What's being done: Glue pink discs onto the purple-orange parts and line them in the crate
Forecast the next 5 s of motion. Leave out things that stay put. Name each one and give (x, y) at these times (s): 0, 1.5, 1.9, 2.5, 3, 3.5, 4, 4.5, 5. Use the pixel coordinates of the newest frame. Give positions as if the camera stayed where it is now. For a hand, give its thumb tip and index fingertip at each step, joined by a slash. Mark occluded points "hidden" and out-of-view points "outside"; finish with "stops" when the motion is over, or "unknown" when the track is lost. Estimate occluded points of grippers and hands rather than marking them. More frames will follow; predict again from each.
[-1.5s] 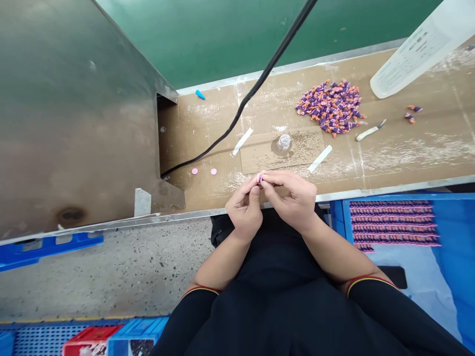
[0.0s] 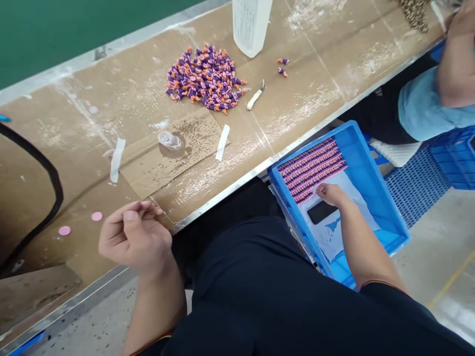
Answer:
pink disc: hidden hidden hidden hidden (134, 239) (126, 207) (123, 206) (119, 212) (123, 214)
purple-orange part: hidden hidden hidden hidden (159, 141) (164, 143) (136, 158) (127, 212) (128, 216)
left hand: (136, 209)/(142, 209) outside outside outside (140, 247)/(144, 243) (118, 214)/(136, 200) (107, 211)/(134, 200) (104, 222)/(129, 207) (114, 224)/(134, 209)

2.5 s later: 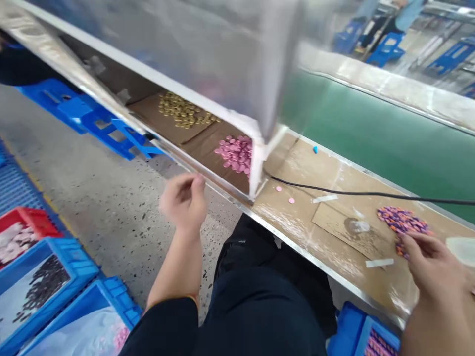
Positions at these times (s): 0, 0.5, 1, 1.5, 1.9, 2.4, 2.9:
pink disc: hidden (328, 240) (336, 225) (336, 223) (338, 226) (341, 230) (347, 234)
purple-orange part: hidden (369, 222) (366, 223) (376, 227) (344, 232) (342, 233) (347, 237)
left hand: (201, 176)/(204, 178) (325, 245)/(329, 248) (345, 230)/(333, 224) (344, 224)/(331, 221) (342, 227)/(333, 224) (346, 233)/(335, 228) (350, 240)/(346, 236)

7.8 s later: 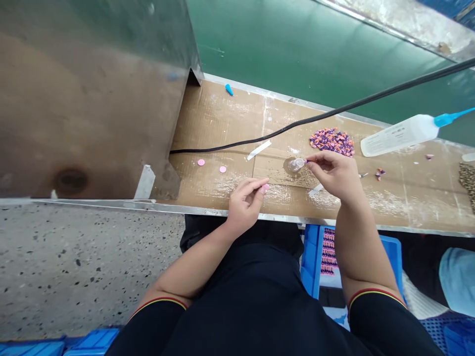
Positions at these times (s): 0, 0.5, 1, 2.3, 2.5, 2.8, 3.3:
pink disc: (266, 186) (267, 186) (265, 181) (274, 190) (268, 189) (271, 190) (272, 194)
purple-orange part: (307, 161) (301, 162) (306, 163) (287, 194) (281, 193) (273, 194) (274, 196)
left hand: (265, 189)/(270, 181) (267, 187)/(270, 182) (267, 182)/(265, 180) (277, 193)/(273, 188) (270, 191)/(268, 190) (270, 193)/(265, 193) (270, 197)/(269, 193)
right hand: (308, 164)/(304, 163) (304, 162)/(300, 165) (304, 167)/(302, 167) (289, 195)/(284, 193) (283, 197)/(280, 194) (277, 197)/(275, 196) (276, 200)/(273, 200)

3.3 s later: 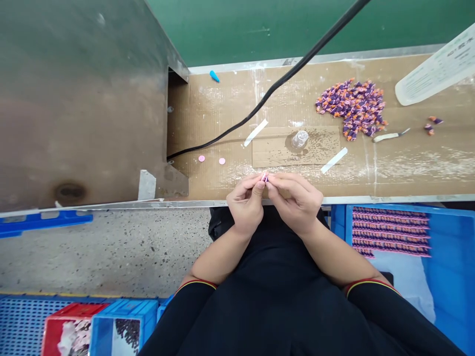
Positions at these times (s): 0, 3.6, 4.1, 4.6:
purple-orange part: hidden (351, 133) (320, 136) (300, 134)
right hand: (269, 184)/(262, 184) (349, 137)/(351, 135) (324, 137)/(319, 138) (305, 135)/(301, 140)

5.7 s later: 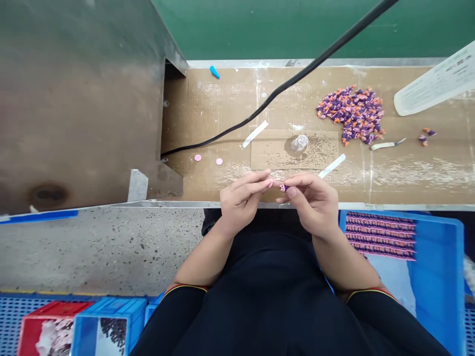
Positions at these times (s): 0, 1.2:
purple-orange part: (284, 187) (273, 188)
right hand: (287, 188)/(281, 187) (273, 191)/(270, 191)

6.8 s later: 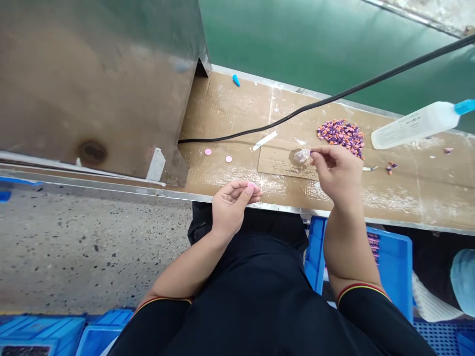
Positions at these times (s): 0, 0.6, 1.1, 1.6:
pink disc: (251, 185) (282, 179) (283, 182) (287, 184)
purple-orange part: (311, 155) (284, 183) (285, 185) (288, 186)
left hand: (256, 185)/(251, 186) (283, 181)/(275, 178) (283, 184)/(278, 181) (282, 192)/(286, 185)
right hand: (312, 155)/(307, 155) (286, 186)/(287, 182) (286, 186)/(288, 184) (289, 189)/(289, 190)

